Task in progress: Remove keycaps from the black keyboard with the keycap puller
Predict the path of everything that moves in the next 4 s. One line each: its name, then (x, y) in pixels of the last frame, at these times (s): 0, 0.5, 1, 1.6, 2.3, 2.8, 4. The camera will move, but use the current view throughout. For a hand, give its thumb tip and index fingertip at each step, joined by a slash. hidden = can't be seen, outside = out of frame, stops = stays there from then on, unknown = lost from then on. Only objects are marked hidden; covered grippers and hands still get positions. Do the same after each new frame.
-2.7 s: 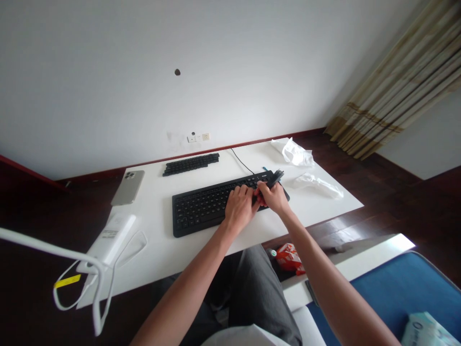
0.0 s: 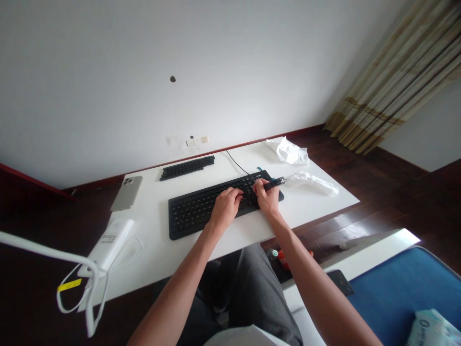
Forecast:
black keycap puller: (274, 184) (272, 184) (272, 193) (268, 186) (255, 184) (267, 183) (229, 162)
black keycap: (243, 195) (210, 181) (208, 183) (206, 183) (207, 183) (207, 181) hidden
left hand: (242, 196)/(245, 194) (209, 178)/(211, 177) (215, 182)/(216, 183) (212, 179)/(212, 187) (212, 179)/(213, 187) (213, 180)/(213, 180) (185, 177)/(187, 175)
right hand: (258, 180)/(256, 192) (256, 180)/(253, 193) (249, 185)/(251, 192) (245, 183)/(248, 195) (239, 187)/(246, 199) (244, 182)/(248, 195) (224, 172)/(226, 172)

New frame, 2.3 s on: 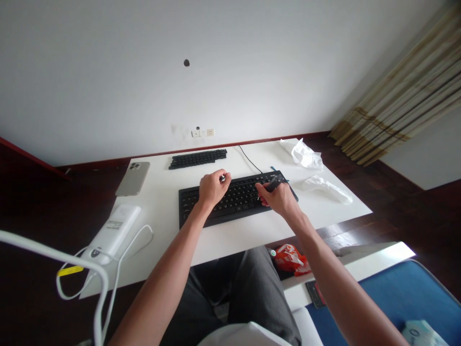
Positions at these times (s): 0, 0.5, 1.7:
black keycap puller: (274, 184) (289, 185) (245, 159)
left hand: (229, 174)/(227, 183) (229, 175)/(229, 175) (199, 168)/(202, 167)
right hand: (256, 185)/(262, 198) (264, 180)/(264, 194) (240, 167)/(240, 168)

